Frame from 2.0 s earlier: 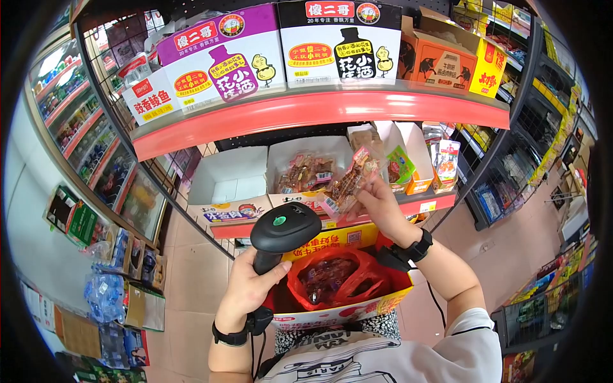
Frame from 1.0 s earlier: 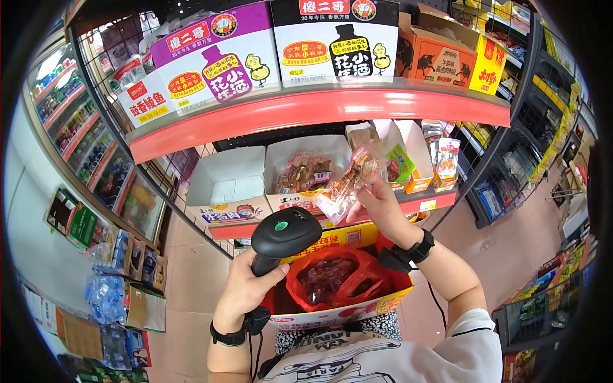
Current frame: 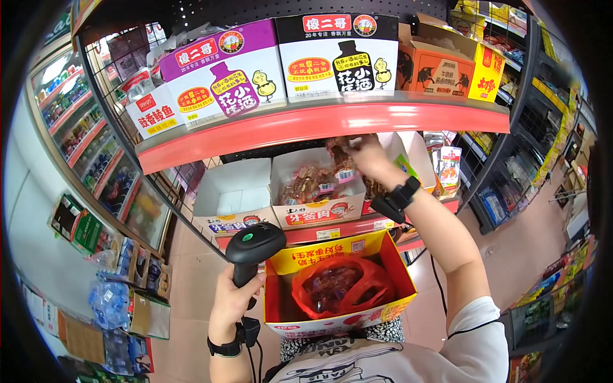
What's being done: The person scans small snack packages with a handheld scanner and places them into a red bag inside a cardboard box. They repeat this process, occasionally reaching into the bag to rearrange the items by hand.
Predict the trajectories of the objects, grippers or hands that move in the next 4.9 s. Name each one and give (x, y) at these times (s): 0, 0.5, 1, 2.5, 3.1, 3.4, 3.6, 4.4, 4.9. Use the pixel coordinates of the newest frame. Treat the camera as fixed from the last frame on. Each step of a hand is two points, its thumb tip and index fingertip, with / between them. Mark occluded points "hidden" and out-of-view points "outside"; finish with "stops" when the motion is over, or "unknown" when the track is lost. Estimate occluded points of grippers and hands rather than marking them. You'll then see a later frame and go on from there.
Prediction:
black handheld barcode scanner: (252, 250) (260, 253) (260, 253) (263, 252) (272, 248) (282, 250) (284, 249) (262, 254) (203, 279)
red-trimmed clear meat snack packet: (342, 159) (326, 185) (326, 185) hidden hidden hidden hidden hidden hidden
purple-trimmed clear meat snack packet: hidden hidden hidden (361, 219) (360, 190) (351, 194) (349, 195) (335, 203) (236, 191)
left hand: (265, 277)/(260, 267) (271, 278)/(265, 272) (271, 277)/(265, 270) (273, 277)/(267, 267) (278, 278)/(275, 265) (286, 280)/(283, 264) (288, 280)/(285, 265) (269, 282)/(265, 271) (219, 300)/(215, 291)
right hand: (348, 151)/(351, 138) (346, 187)/(347, 188) (327, 281)/(331, 281) (362, 228)/(351, 211) (371, 197)/(364, 191) (363, 199)/(356, 194) (358, 205)/(352, 199) (347, 207)/(339, 197) (242, 183)/(237, 181)

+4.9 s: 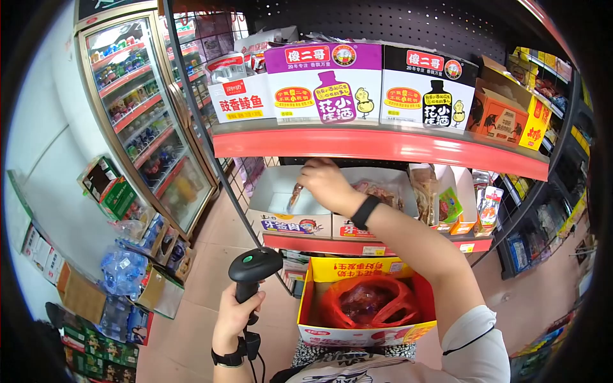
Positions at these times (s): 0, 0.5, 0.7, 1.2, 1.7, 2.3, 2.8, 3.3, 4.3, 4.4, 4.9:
black handheld barcode scanner: (253, 271) (252, 273) (262, 271) (286, 268) (292, 267) (302, 265) (302, 262) (310, 260) stops
purple-trimmed clear meat snack packet: (296, 193) (281, 201) stops
purple-trimmed clear meat snack packet: hidden hidden hidden hidden (376, 272) (381, 242) (395, 219) (393, 223) (380, 204) (380, 204) (380, 195)
left hand: (264, 294)/(261, 285) (264, 296)/(260, 286) (273, 293)/(271, 282) (295, 291)/(292, 280) (301, 291)/(298, 281) (309, 287)/(305, 286) (309, 287)/(307, 280) (317, 285)/(313, 277) (320, 285)/(317, 275) stops
right hand: (310, 186)/(305, 184) (304, 199)/(299, 200) (340, 260)/(343, 259) (357, 299)/(352, 298) (386, 255)/(388, 251) (406, 224)/(406, 224) (422, 231)/(425, 234) (424, 237)/(425, 240) (391, 202)/(391, 192) (386, 192)/(393, 179) (375, 202)/(386, 178)

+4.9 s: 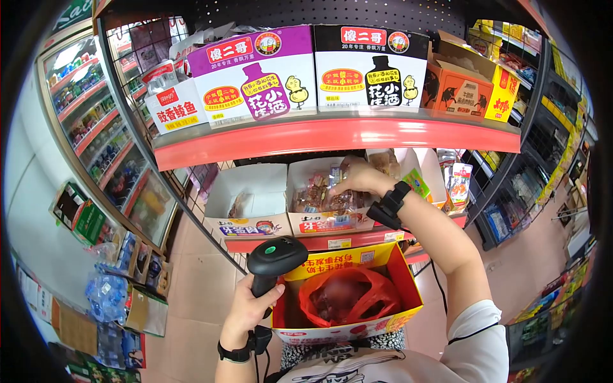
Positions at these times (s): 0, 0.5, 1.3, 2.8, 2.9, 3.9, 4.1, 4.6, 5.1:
black handheld barcode scanner: (273, 263) (266, 257) (234, 272) (240, 277) (241, 277) (251, 275) (249, 276) (255, 274) (281, 284)
purple-trimmed clear meat snack packet: (336, 187) (319, 192) (286, 181) (267, 203) stops
purple-trimmed clear meat snack packet: hidden hidden hidden hidden hidden hidden (329, 296) (358, 253) (360, 240)
left hand: (281, 289)/(279, 279) (275, 283)/(271, 275) (248, 297)/(243, 287) (254, 299)/(250, 289) (255, 299)/(250, 289) (264, 297)/(260, 285) (261, 297)/(258, 286) (267, 296)/(263, 287) (284, 308)/(279, 300)
right hand: (332, 194)/(342, 167) (326, 169)/(336, 151) (299, 163)/(303, 156) (316, 291)/(309, 288) (316, 290)/(307, 288) (345, 303)/(343, 295) (341, 298)/(340, 293) (370, 240)/(365, 233) (369, 223)/(366, 222)

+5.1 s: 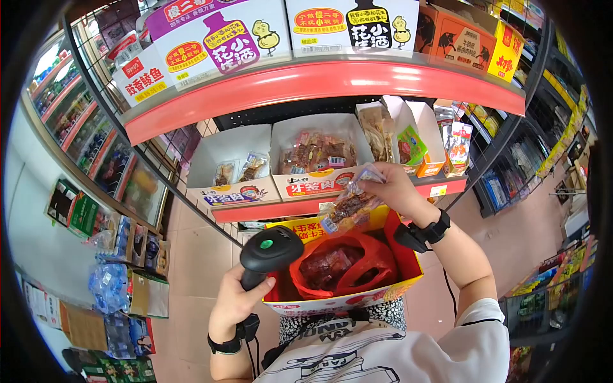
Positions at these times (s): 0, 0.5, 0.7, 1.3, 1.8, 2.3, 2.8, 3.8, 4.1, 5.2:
black handheld barcode scanner: (267, 255) (274, 255) (274, 255) (272, 259) (272, 260) (240, 256) (225, 264) (240, 257) (242, 257) (261, 244)
purple-trimmed clear meat snack packet: (351, 202) (340, 204) (339, 203) (339, 203) (341, 205) (307, 162) (242, 165) (253, 167) stops
purple-trimmed clear meat snack packet: hidden hidden hidden hidden hidden hidden hidden hidden (318, 259) (331, 191)
left hand: (271, 281)/(266, 273) (275, 284)/(272, 274) (276, 283)/(272, 275) (274, 287)/(272, 276) (275, 287)/(272, 278) (250, 282)/(243, 277) (237, 287)/(232, 282) (250, 281)/(244, 278) (252, 282)/(247, 277) (266, 273)/(261, 264)
right hand: (361, 184)/(358, 182) (349, 186)/(346, 184) (348, 186)/(345, 185) (347, 184)/(344, 182) (348, 187)/(343, 183) (327, 150)/(318, 141) (245, 147)/(241, 139) (333, 262)/(325, 255) (331, 262)/(325, 252) (357, 168)/(351, 166)

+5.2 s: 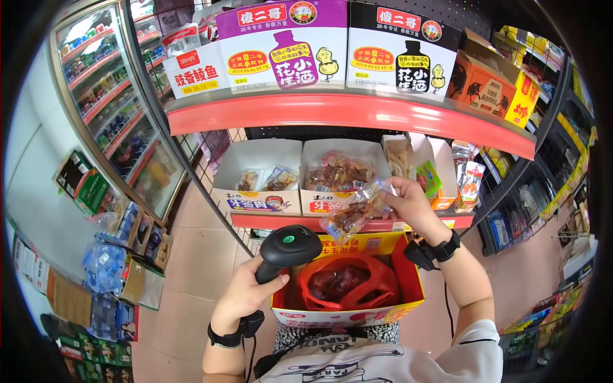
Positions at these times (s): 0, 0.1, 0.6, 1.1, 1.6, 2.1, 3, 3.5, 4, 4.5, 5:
black handheld barcode scanner: (285, 251) (288, 250) (288, 252) (287, 253) (286, 255) (272, 253) (252, 260) (264, 259) (268, 257) (274, 252) (281, 256)
purple-trimmed clear meat snack packet: (356, 211) (355, 211) (353, 213) (353, 213) (353, 214) (336, 177) (255, 177) stops
purple-trimmed clear meat snack packet: hidden hidden hidden hidden hidden hidden hidden hidden (334, 283) (361, 214) (354, 215)
left hand: (286, 278)/(282, 270) (288, 280)/(284, 268) (289, 282)/(287, 269) (288, 281)/(285, 272) (288, 282)/(284, 275) (276, 281)/(272, 272) (259, 285)/(253, 278) (269, 285)/(264, 278) (272, 282)/(268, 277) (277, 280)/(272, 274) (282, 282)/(277, 277)
right hand: (381, 194)/(376, 191) (379, 194)/(374, 191) (378, 198)/(372, 195) (377, 197)/(371, 194) (377, 198)/(371, 195) (365, 166)/(358, 160) (304, 220)/(302, 222) (348, 283)/(346, 280) (346, 282)/(344, 276) (383, 195)/(377, 191) (376, 196)/(370, 193)

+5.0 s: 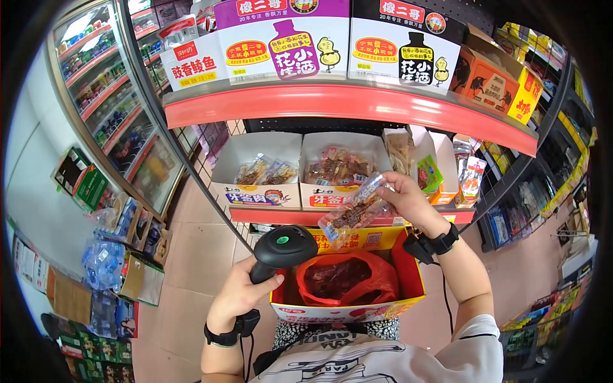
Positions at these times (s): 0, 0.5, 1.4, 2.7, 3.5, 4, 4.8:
black handheld barcode scanner: (281, 251) (283, 253) (261, 257) (266, 256) (263, 254) (268, 254) (285, 257)
purple-trimmed clear meat snack packet: (355, 210) (355, 213) (294, 145) (284, 172) stops
purple-trimmed clear meat snack packet: hidden hidden hidden hidden (349, 245) (350, 226) (346, 217)
left hand: (282, 278)/(276, 273) (283, 280)/(280, 274) (265, 284)/(259, 281) (270, 281)/(266, 276) (268, 280)/(263, 274) (271, 280)/(267, 275) (288, 284)/(284, 274)
right hand: (377, 190)/(371, 187) (377, 194)/(371, 191) (312, 132)/(308, 123) (329, 282)/(323, 278) (361, 231)/(359, 229) (369, 210)/(366, 208) (372, 204)/(364, 196)

